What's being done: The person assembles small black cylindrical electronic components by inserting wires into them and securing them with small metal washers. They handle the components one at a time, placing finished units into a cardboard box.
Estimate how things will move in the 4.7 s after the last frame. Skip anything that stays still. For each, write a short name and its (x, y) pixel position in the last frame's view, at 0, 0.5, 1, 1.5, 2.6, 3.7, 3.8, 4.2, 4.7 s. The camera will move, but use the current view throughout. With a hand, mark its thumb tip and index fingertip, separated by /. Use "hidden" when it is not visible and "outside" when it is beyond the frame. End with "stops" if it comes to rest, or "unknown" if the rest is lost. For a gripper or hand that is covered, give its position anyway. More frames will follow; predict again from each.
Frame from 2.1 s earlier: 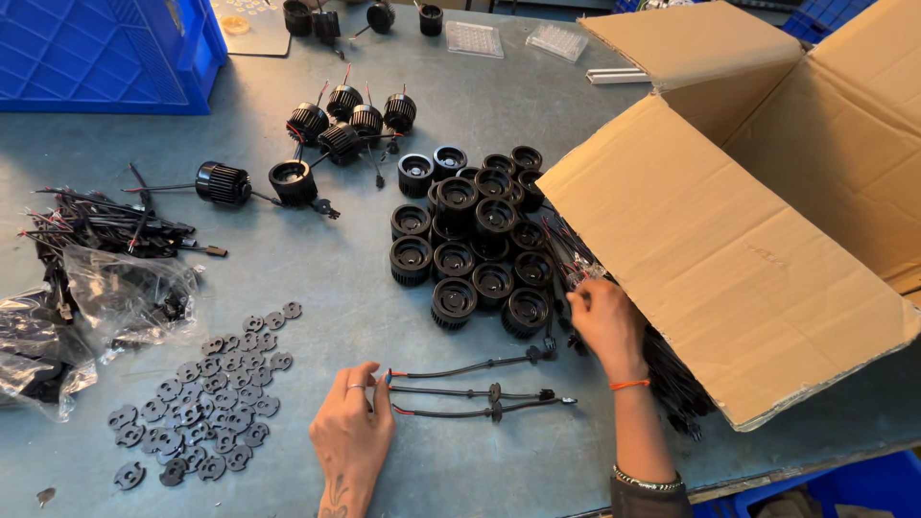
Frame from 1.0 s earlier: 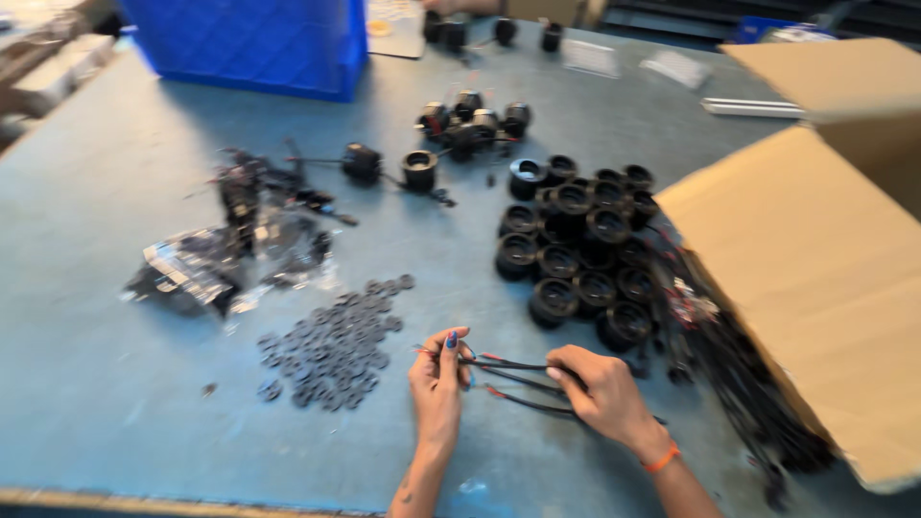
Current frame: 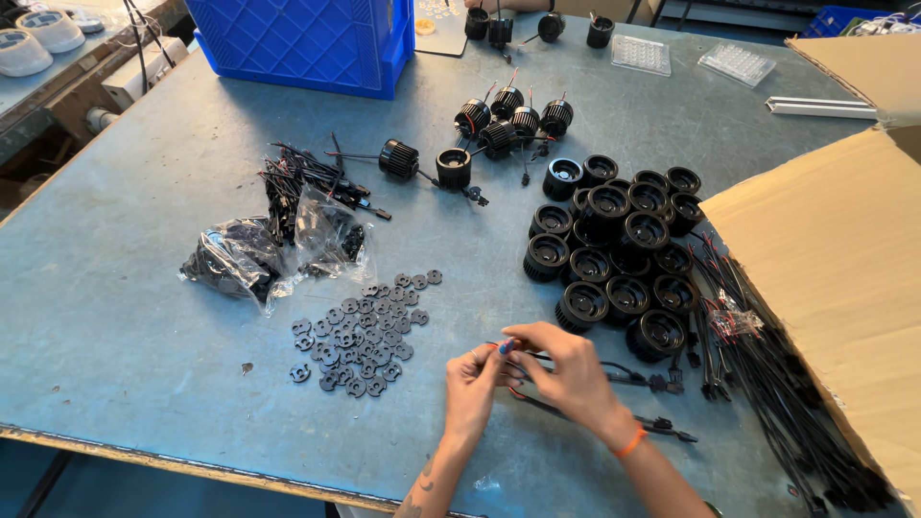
black cable with red wire tip: (564, 371) (575, 361) (578, 367) (584, 375) (585, 372) (585, 390) (586, 391) (589, 379) (589, 374)
dark notched washer: hidden hidden (426, 305) (499, 336) (508, 342) (509, 344) (509, 343) (510, 341) (524, 337)
left hand: (499, 345)/(512, 343) (444, 330)/(430, 312) (431, 312)/(428, 306) (499, 344)/(495, 325) (505, 343)/(500, 338) (512, 351)/(486, 323) (511, 350)/(487, 323) (507, 348)/(485, 324) (509, 349)/(490, 314)
right hand: (522, 352)/(514, 329) (528, 342)/(521, 326) (524, 347)/(523, 333) (527, 346)/(530, 338) (517, 343)/(527, 348) (519, 342)/(514, 346) (517, 344)/(513, 348) (519, 345)/(514, 342) (524, 343)/(522, 322)

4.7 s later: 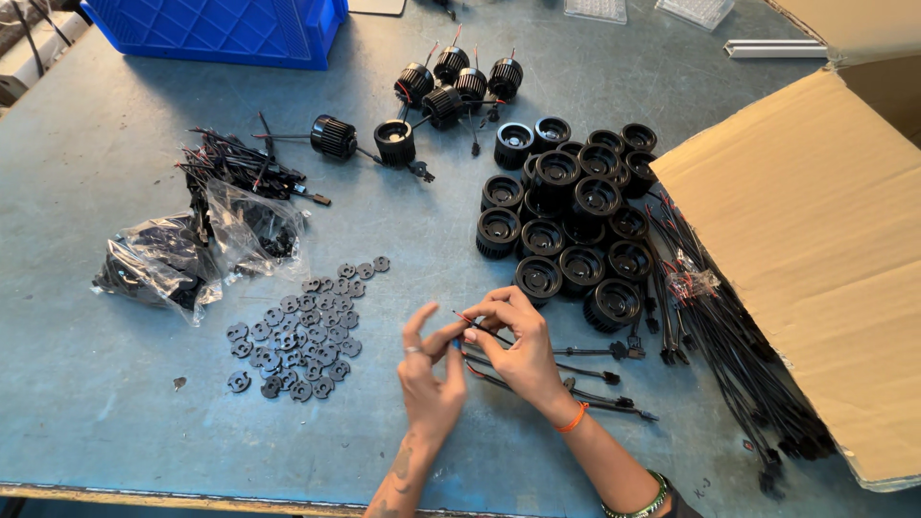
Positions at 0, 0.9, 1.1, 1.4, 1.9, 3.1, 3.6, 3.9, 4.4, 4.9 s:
black cable with red wire tip: (538, 358) (519, 359) (525, 360) (519, 359) (525, 366) (513, 369) (464, 401) (475, 366) (505, 339) (522, 366)
dark notched washer: (469, 325) (442, 335) (447, 331) (446, 339) (455, 337) (448, 345) (426, 392) (459, 371) (524, 347) (571, 359)
left hand: (455, 339)/(431, 304) (432, 322)/(431, 320) (436, 326)/(424, 312) (434, 327)/(420, 315) (444, 329)/(450, 328) (440, 327)/(441, 338) (399, 313)/(405, 330) (380, 316)/(385, 334) (398, 315)/(401, 333) (431, 321)/(426, 337)
right hand: (469, 332)/(465, 311) (459, 342)/(458, 328) (466, 336)/(456, 324) (463, 348)/(451, 331) (469, 333)/(457, 328) (461, 343)/(452, 337) (454, 384)/(441, 380) (467, 371)/(469, 362) (522, 350)/(516, 337) (561, 351)/(559, 338)

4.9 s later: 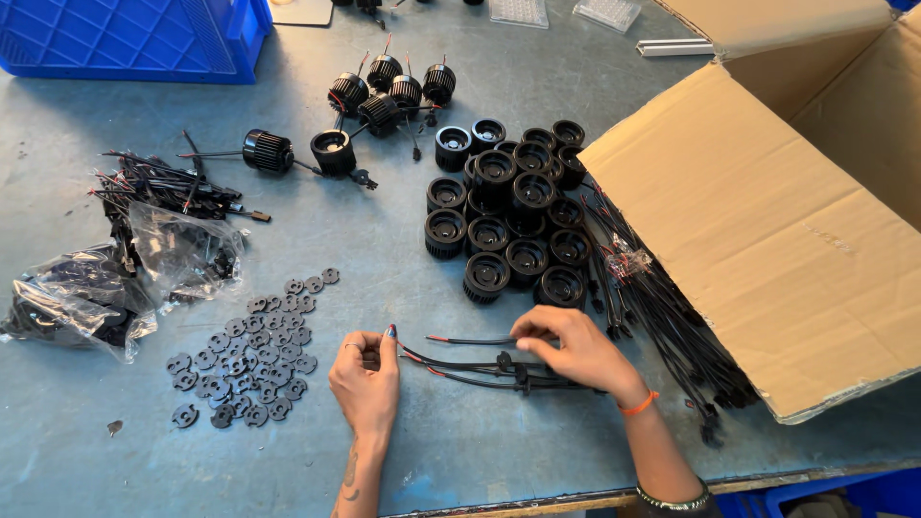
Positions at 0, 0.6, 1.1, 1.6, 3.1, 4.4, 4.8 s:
black cable with red wire tip: (484, 366) (501, 353) stops
black cable with red wire tip: hidden hidden hidden hidden (506, 386) (541, 369) (565, 356)
dark notched washer: hidden hidden hidden hidden hidden (396, 297) (415, 336)
left hand: (388, 331)/(385, 348) (408, 341)/(397, 331) (409, 345)/(404, 340) (408, 346)/(404, 340) (419, 343)/(418, 342) (385, 294)/(389, 287) (413, 339)/(411, 324)
right hand: (518, 346)/(516, 334) (599, 307)/(597, 301) (587, 278)/(597, 272) (645, 285)/(640, 271) (437, 360)/(429, 351) (496, 296)/(488, 295) (566, 279)/(556, 282)

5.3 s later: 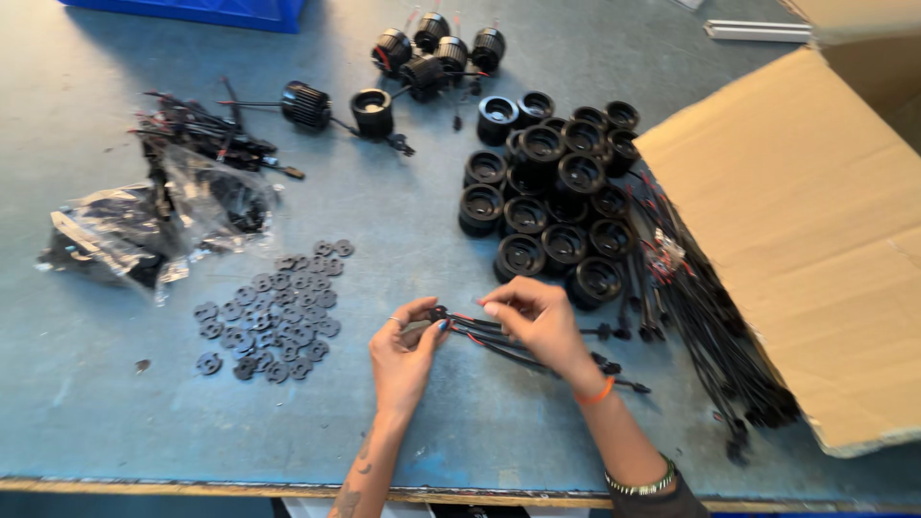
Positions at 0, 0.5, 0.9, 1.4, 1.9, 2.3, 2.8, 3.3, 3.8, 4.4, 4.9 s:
black cable with red wire tip: (561, 350) (541, 362) (540, 357) (539, 355) (536, 355) (537, 360) (529, 356) (523, 365) (451, 373) (493, 348) (511, 367)
dark notched washer: (437, 314) (449, 327) (453, 326) (462, 326) (461, 332) (458, 334) (453, 336) (456, 342) (465, 385) (406, 321) (178, 277)
left hand: (439, 322)/(432, 299) (450, 328)/(445, 323) (452, 331)/(445, 320) (460, 337)/(435, 298) (443, 333)/(430, 300) (443, 331)/(450, 321) (438, 324)/(444, 325) (444, 331)/(448, 328) (382, 312)/(387, 318) (408, 323)/(406, 320) (188, 281)/(189, 270)
right hand: (492, 307)/(487, 303) (466, 327)/(464, 324) (464, 334)/(466, 327) (470, 331)/(463, 310) (476, 330)/(465, 320) (456, 348)/(462, 320) (457, 350)/(459, 332) (467, 344)/(457, 333) (474, 379)/(466, 376) (465, 342)/(456, 326) (472, 345)/(453, 333)

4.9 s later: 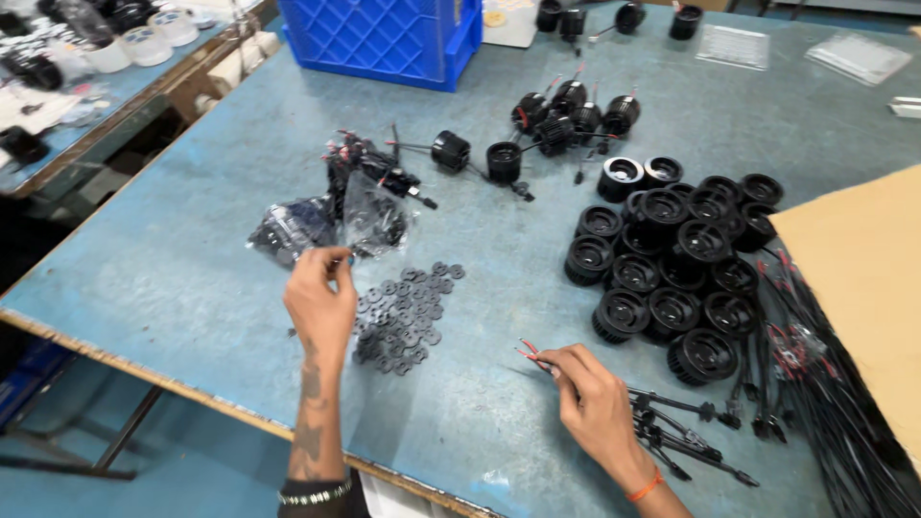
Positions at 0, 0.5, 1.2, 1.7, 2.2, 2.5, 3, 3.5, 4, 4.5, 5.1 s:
black cable with red wire tip: (593, 403) (593, 409) (592, 406) (614, 405) stops
dark notched washer: (340, 262) (341, 311) hidden hidden hidden hidden hidden hidden hidden hidden hidden
dark notched washer: hidden hidden (383, 331) (531, 348) (533, 361) (532, 360) (532, 363) (537, 365) stops
left hand: (346, 266)/(348, 259) (341, 315)/(348, 308) (384, 333)/(383, 328) (521, 359)/(524, 344) (526, 366)/(526, 352) (527, 366)/(526, 352) (528, 370)/(525, 352) (533, 370)/(539, 357) (534, 374)/(538, 360) (532, 374)/(534, 361) (531, 367)/(543, 357)
right hand: (558, 372)/(542, 357) (556, 373)/(542, 359) (549, 372)/(539, 359) (556, 368)/(553, 357) (562, 369)/(561, 358) (563, 367)/(563, 356) (560, 368)/(559, 357) (559, 371)/(556, 361) stops

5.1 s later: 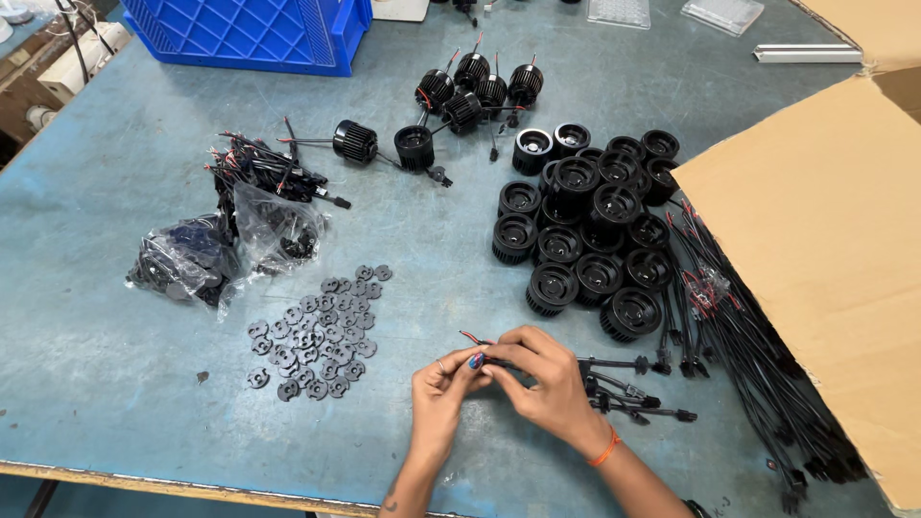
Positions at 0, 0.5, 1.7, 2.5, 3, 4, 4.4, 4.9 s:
black cable with red wire tip: (564, 386) (562, 384) (529, 361) (585, 371) (574, 355) stops
dark notched washer: (482, 360) (480, 360) (539, 366) (611, 348) stops
left hand: (474, 360)/(485, 347) (468, 356)/(472, 353) (425, 340)/(427, 336) (508, 372)/(512, 354) (515, 369)/(513, 359) (514, 383)/(524, 350) (514, 382)/(520, 350) (514, 374)/(517, 346)
right hand: (491, 368)/(490, 350) (490, 368)/(490, 353) (521, 363)/(525, 352) (643, 375)/(644, 353) (630, 386)/(622, 371) (751, 339)/(726, 314) (770, 352)/(786, 346) (830, 362)/(851, 345)

